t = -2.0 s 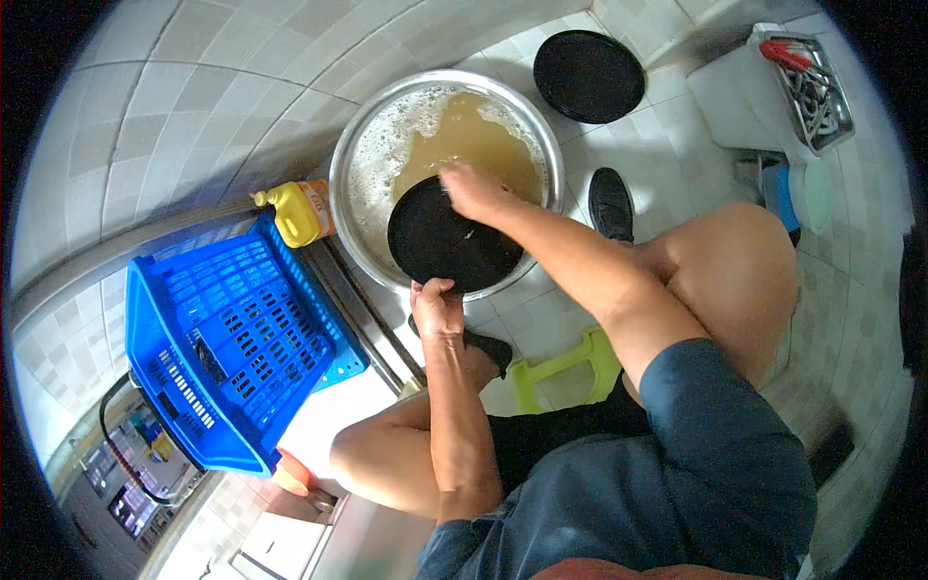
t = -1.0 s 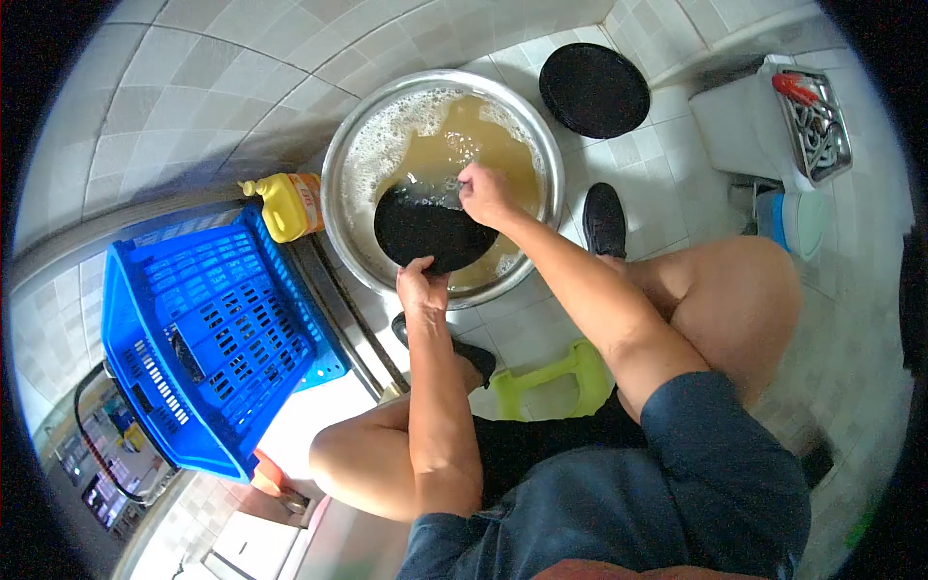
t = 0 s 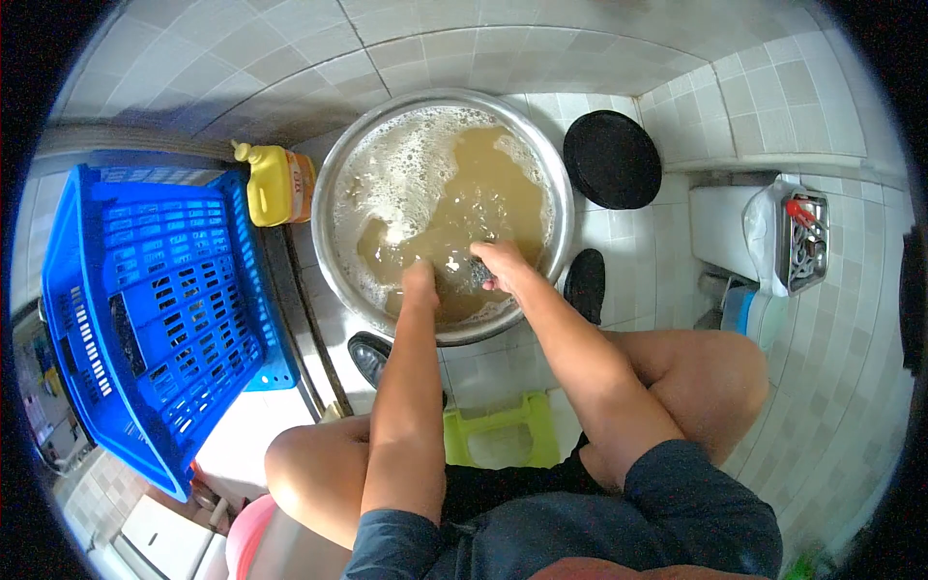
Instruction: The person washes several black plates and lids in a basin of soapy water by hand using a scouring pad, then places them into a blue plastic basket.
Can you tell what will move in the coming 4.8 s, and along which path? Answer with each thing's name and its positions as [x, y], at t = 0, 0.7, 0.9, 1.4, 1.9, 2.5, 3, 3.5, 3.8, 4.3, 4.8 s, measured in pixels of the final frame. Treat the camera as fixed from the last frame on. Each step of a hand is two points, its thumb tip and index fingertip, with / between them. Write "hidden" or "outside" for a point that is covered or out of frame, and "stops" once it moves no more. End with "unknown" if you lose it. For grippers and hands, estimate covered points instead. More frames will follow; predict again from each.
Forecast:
round black plate: [454, 236] [469, 208] [455, 213] [417, 247] [405, 259] [414, 269] [426, 263] [418, 272] [408, 270] [433, 272] [444, 285]
steel wool scourer: [480, 271] [480, 261] [477, 256] [442, 252] [419, 244] [376, 286] [422, 265] [453, 266] [432, 271] [438, 261] hidden
left hand: [423, 249]/[428, 254] [468, 273]/[456, 240] [446, 264]/[441, 250] [418, 272]/[409, 246] [402, 273]/[388, 251] [383, 293]/[388, 267] [373, 273]/[406, 249] [395, 264]/[399, 248] [373, 255]/[398, 242] [402, 256]/[422, 250] [421, 295]/[426, 280]
right hand: [468, 246]/[470, 255] [470, 232]/[486, 246] [459, 213]/[465, 236] [448, 245]/[455, 231] [422, 254]/[417, 251] [382, 281]/[384, 280] [423, 265]/[427, 261] [465, 267]/[461, 255] [440, 269]/[441, 253] [451, 278]/[451, 270] [407, 269]/[410, 269]

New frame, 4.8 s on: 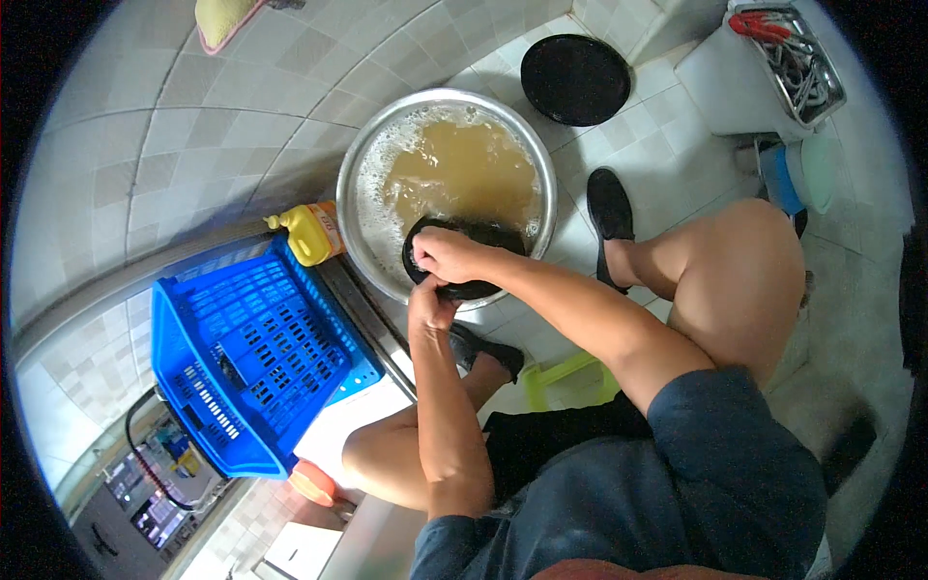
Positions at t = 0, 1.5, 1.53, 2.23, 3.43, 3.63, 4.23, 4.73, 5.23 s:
round black plate: [464, 258] [446, 260] [449, 258] [397, 263] [424, 258] [436, 256] [427, 256] [445, 250] [451, 243]
steel wool scourer: hidden hidden hidden [431, 230] hidden hidden hidden hidden [471, 214]
left hand: [446, 273]/[449, 260] [453, 297]/[444, 287] [452, 297]/[444, 288] [418, 300]/[400, 284] [436, 302]/[423, 287] [444, 298]/[423, 275] [445, 295]/[426, 274] [454, 285]/[439, 270] [456, 253]/[448, 246]
right hand: [422, 257]/[425, 256] [404, 238]/[409, 231] [395, 246]/[399, 238] [440, 240]/[446, 234] [415, 258]/[421, 252] [454, 211]/[460, 209] [463, 208]/[470, 204] [439, 214]/[447, 208] [474, 195]/[478, 199]

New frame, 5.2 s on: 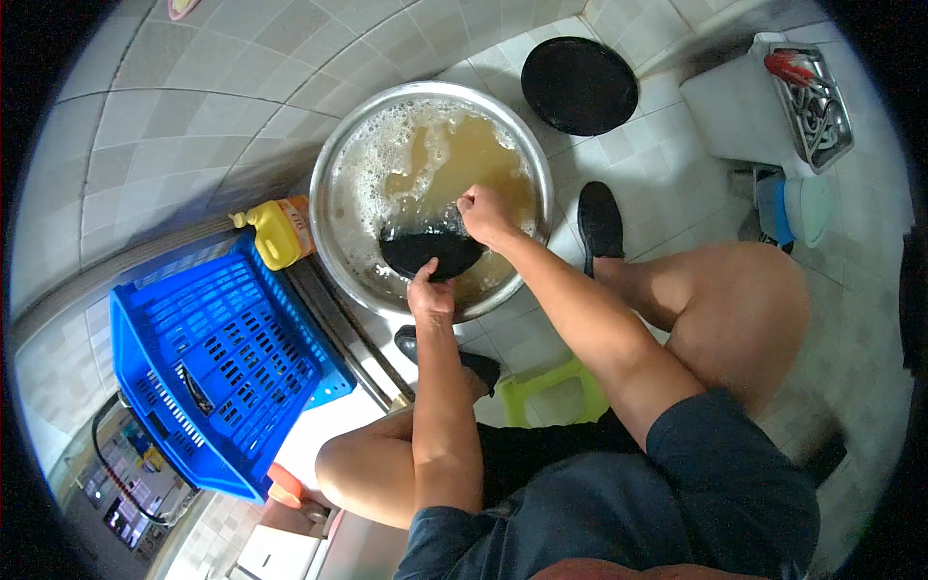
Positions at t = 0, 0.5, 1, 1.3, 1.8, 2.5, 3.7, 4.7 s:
round black plate: [431, 246] [454, 253] [442, 244] [395, 252] [382, 312] [384, 278] [398, 230] [373, 118]
steel wool scourer: [455, 217] [470, 225] [481, 238] [464, 253] [496, 324] [482, 290] [546, 263] outside
left hand: [436, 258]/[427, 249] [422, 245]/[432, 234] [418, 261]/[406, 255] [372, 285]/[355, 272] [357, 321]/[347, 309] [422, 314]/[413, 315] [345, 270]/[344, 268] [295, 156]/[317, 157]
right hand: [460, 198]/[464, 201] [458, 209]/[461, 213] [466, 219]/[460, 219] [445, 221]/[446, 232] [434, 285]/[441, 286] [432, 238]/[439, 250] [499, 213]/[499, 207] unknown

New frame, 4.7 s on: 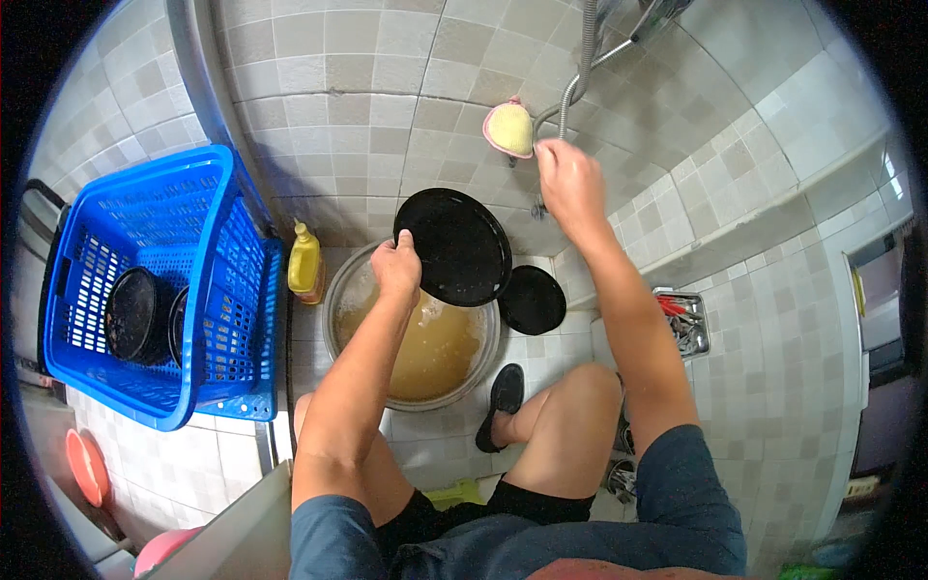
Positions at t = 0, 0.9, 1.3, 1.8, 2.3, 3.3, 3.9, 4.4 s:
round black plate: [452, 246] [488, 232] [480, 236] [469, 230] [482, 241] [459, 240] [402, 268] [389, 265]
steel wool scourer: [541, 209] [541, 168] [535, 166] [540, 168] [542, 169] [532, 170] [512, 166] [520, 172]
left hand: [405, 230]/[403, 241] [434, 213]/[435, 224] [433, 218]/[438, 229] [421, 208]/[419, 219] [431, 217]/[436, 228] [444, 222]/[435, 221] [393, 238]/[374, 240] [376, 238]/[356, 242]
right hand: [536, 146]/[541, 149] [517, 121]/[522, 123] [515, 121]/[520, 124] [519, 120]/[520, 124] [518, 121]/[523, 124] [517, 123]/[510, 121] [508, 117]/[505, 115] [514, 119]/[517, 118]

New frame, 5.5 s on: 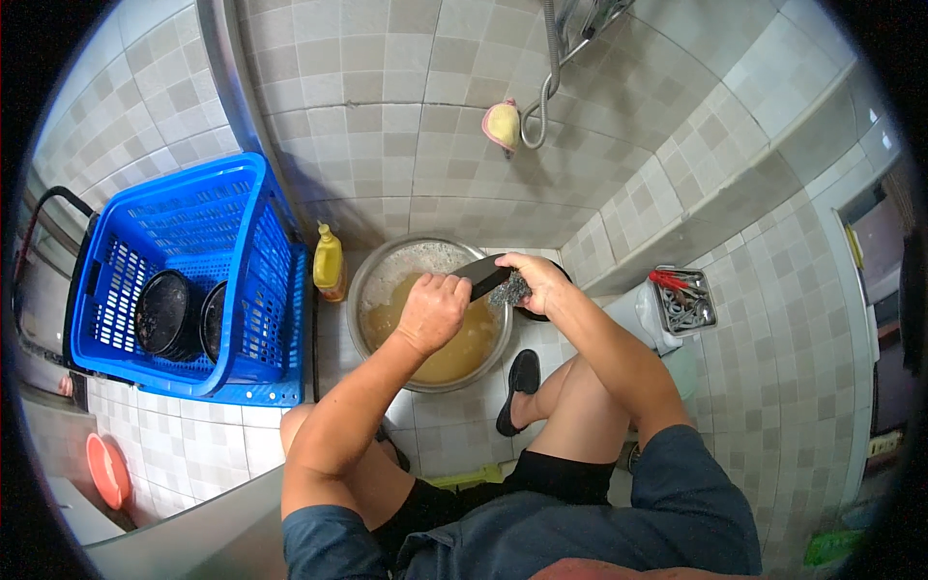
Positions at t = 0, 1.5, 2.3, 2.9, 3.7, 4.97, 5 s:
round black plate: [480, 277] [546, 286] stops
steel wool scourer: [509, 290] hidden hidden [549, 312] [493, 330] hidden hidden
left hand: [461, 297]/[461, 294] [425, 308]/[409, 299] [433, 313]/[419, 297] [409, 291]/[392, 277] [231, 194]/[228, 192] [228, 303]/[227, 299] [228, 303]/[227, 299]
right hand: [499, 258]/[500, 262] [556, 303]/[557, 303] [542, 316]/[543, 319] [536, 287]/[541, 288] [478, 293]/[484, 294] [477, 320]/[483, 318] [477, 320]/[483, 319]

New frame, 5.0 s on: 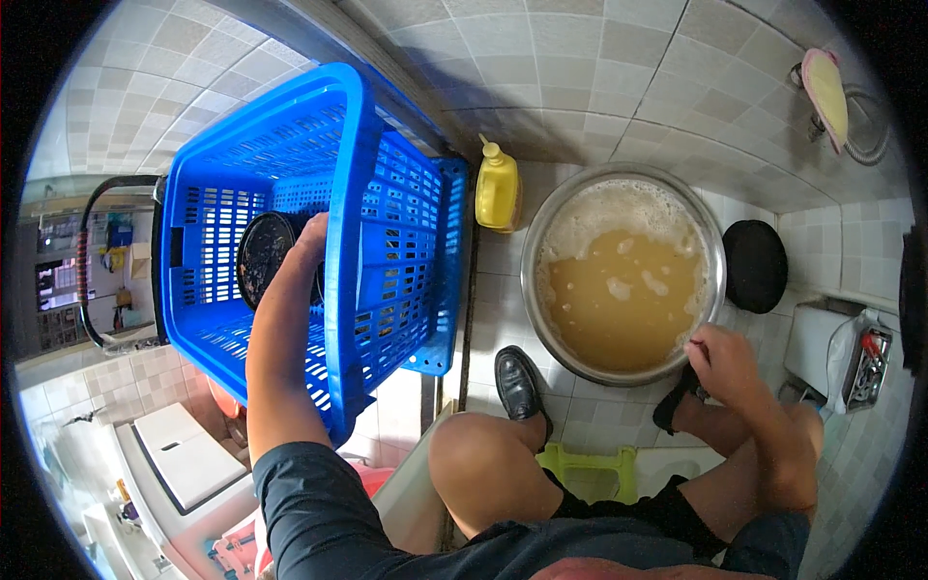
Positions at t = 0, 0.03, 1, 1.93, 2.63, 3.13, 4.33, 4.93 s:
steel wool scourer: hidden hidden [708, 403] [739, 380] hidden hidden hidden hidden
round black plate: [318, 268] [319, 269] [321, 280] [444, 253] [595, 296] [578, 302] hidden hidden
left hand: [353, 235]/[353, 228] [353, 235]/[353, 227] [314, 250]/[330, 236] [304, 196]/[325, 172] [565, 303]/[557, 299] [576, 307]/[574, 304] [595, 296]/[591, 297] [413, 265]/[420, 233]
right hand: [693, 348]/[699, 345] [693, 348]/[699, 345] [692, 355]/[701, 353] [748, 322]/[751, 324] [774, 329]/[772, 329] [767, 333]/[767, 333] [756, 340]/[750, 330] [727, 322]/[734, 323]

